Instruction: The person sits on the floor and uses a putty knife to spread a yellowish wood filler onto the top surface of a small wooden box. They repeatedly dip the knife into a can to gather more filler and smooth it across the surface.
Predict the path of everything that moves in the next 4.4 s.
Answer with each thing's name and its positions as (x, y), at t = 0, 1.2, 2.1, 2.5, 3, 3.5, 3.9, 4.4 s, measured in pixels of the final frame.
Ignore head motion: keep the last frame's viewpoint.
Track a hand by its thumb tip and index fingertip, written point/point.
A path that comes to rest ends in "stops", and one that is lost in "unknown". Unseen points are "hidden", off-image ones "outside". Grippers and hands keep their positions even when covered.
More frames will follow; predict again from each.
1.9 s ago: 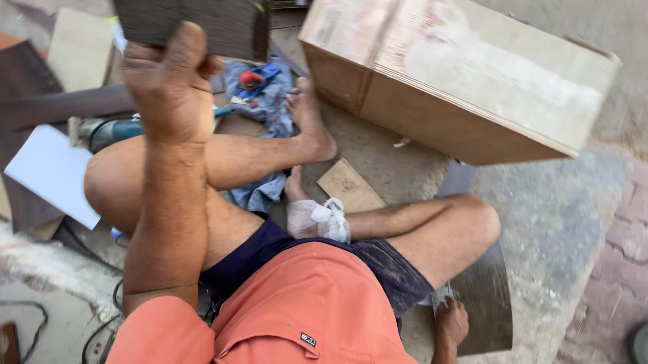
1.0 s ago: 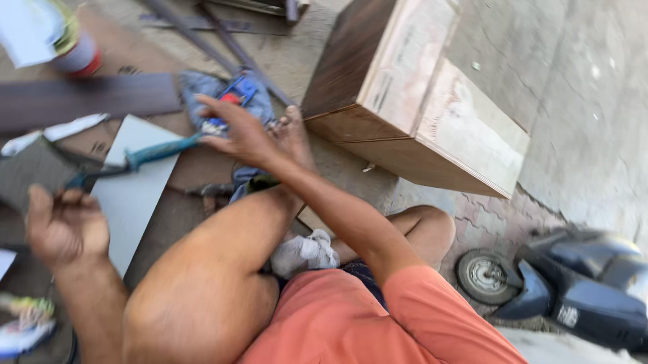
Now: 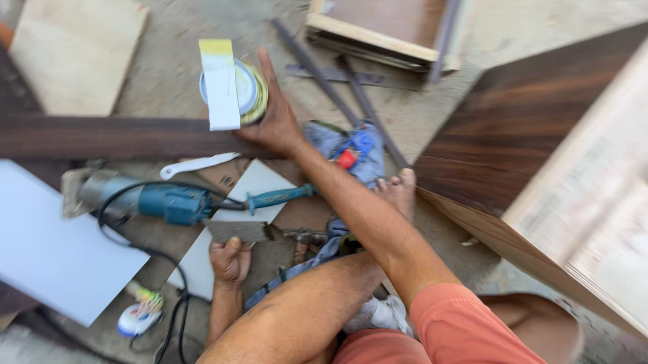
wide grey and white laminate spreader: (241, 232) (405, 200) (621, 289) outside stops
red tin can of filler: (241, 95) outside outside outside outside outside outside outside
round can lid: (233, 87) outside outside outside outside (599, 221) (571, 228) (565, 230)
narrow laminate strip putty knife: (220, 85) outside outside outside outside outside outside outside
left hand: (236, 233)/(231, 214) (349, 202)/(356, 152) (538, 254)/(555, 220) outside outside (606, 255)/outside (559, 262)/(628, 228) (581, 263)/(574, 249)
right hand: (230, 130)/(266, 47) (600, 318)/outside (602, 278)/outside (584, 270)/outside (590, 271)/outside (618, 292)/outside (620, 311)/outside (541, 327)/(599, 302)

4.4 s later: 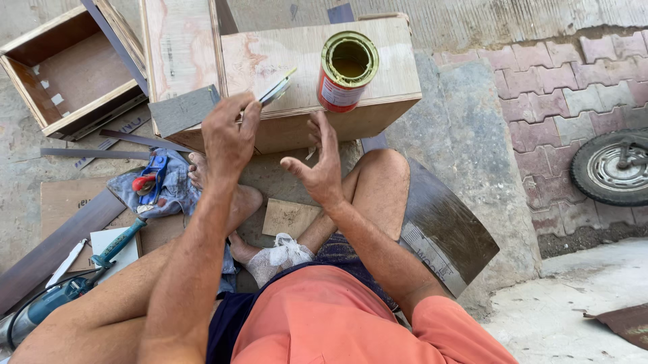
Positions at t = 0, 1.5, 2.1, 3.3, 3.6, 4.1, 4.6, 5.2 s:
red tin can of filler: (346, 72) (346, 72) (335, 76) (321, 42) (349, 52) (358, 53) (343, 58) (373, 46)
round can lid: (273, 93) (300, 186) stops
narrow laminate strip putty knife: (273, 86) (199, 167) (299, 71) (205, 28) (212, 60) (259, 122) (339, 47) (249, 49)
left hand: (257, 106)/(254, 101) (177, 192)/(178, 185) (278, 72)/(275, 65) (177, 27)/(170, 21) (197, 57)/(195, 60) (248, 133)/(249, 133) (336, 45)/(335, 45) (220, 45)/(222, 51)
right hand: (284, 163)/(324, 112) (337, 153)/(365, 132) (319, 109)/(373, 40) (318, 84)/outside (338, 81)/outside (341, 86)/(386, 1) (331, 97)/(366, 10) (353, 77)/outside

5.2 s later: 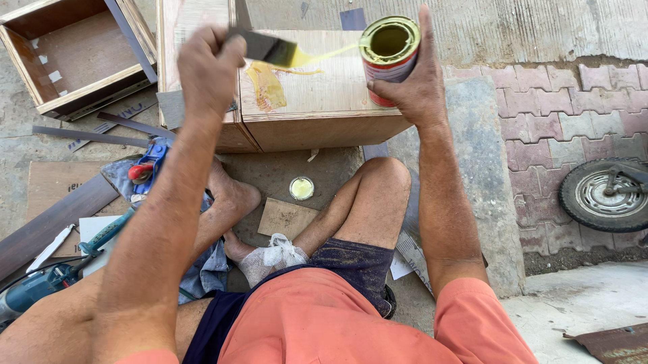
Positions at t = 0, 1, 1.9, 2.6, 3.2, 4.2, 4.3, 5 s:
wide grey and white laminate spreader: (174, 108) (174, 108) (174, 108) (196, 102) (164, 89) (247, 52) (239, 59) (173, 93)
red tin can of filler: (390, 59) (399, 65) (362, 128) (312, 190) (259, 178) stops
narrow laminate strip putty knife: (266, 49) (244, 120) (333, 123) (301, 188) (249, 180) stops
left hand: (237, 42)/(238, 48) (236, 133)/(223, 129) (317, 138)/(306, 116) (177, 135)/(171, 105) (143, 90)/(134, 98) (241, 46)/(231, 26) (232, 51)/(224, 32) (161, 93)/(151, 93)
right hand: (366, 87)/(427, 10) (379, 96)/(434, 29) (333, 157)/(398, 89) (302, 216)/(337, 157) (252, 200)/(268, 149) (336, 195)/(337, 177) (333, 198)/(334, 181) (331, 195)/(332, 179)

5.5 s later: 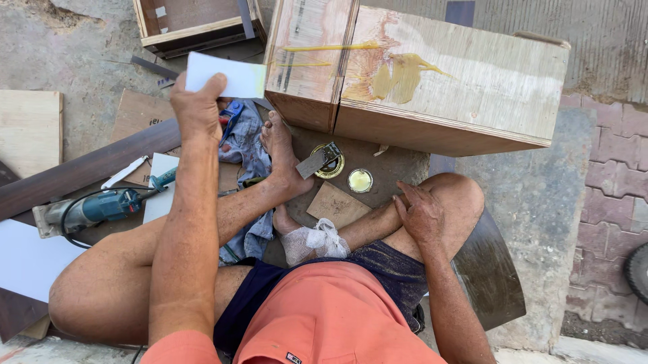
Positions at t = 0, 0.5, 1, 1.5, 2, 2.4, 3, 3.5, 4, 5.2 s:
wide grey and white laminate spreader: (227, 78) (211, 54) (316, 30) (227, 71) (229, 49) (268, 23) outside (239, 9) (226, 46) (246, 38)
left hand: (222, 71)/(213, 67) (215, 51)/(206, 49) (308, 24)/(297, 17) (222, 74)/(213, 63) (246, 65)/(237, 47) (266, 37)/(262, 20) outside (246, 18)/(241, 13) (250, 59)/(257, 50) (247, 60)/(245, 46)

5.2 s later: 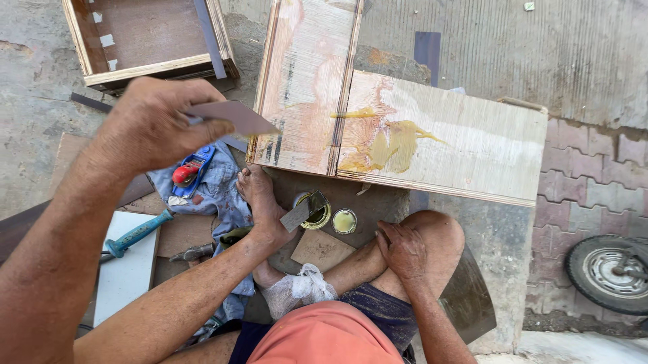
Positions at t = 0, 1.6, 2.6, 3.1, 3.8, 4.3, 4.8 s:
wide grey and white laminate spreader: (233, 117) (278, 5) outside (308, 10) (382, 89) (313, 78) (267, 73)
left hand: (228, 126)/(226, 112) outside outside outside (375, 93)/(372, 67) (310, 86)/(300, 61) (263, 88)/(258, 58)

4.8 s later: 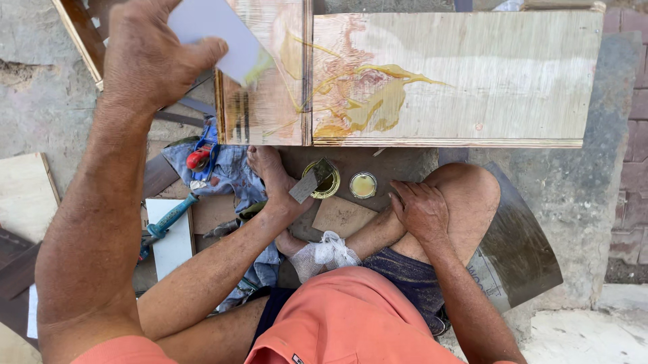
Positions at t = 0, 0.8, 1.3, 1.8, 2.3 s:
wide grey and white laminate spreader: (223, 35) (232, 155) (226, 149) (270, 66) (280, 101)
left hand: (222, 54)/(208, 20) (215, 156)/(215, 156) (209, 147)/(209, 146) (251, 79)/(248, 79) (266, 112)/(263, 112)

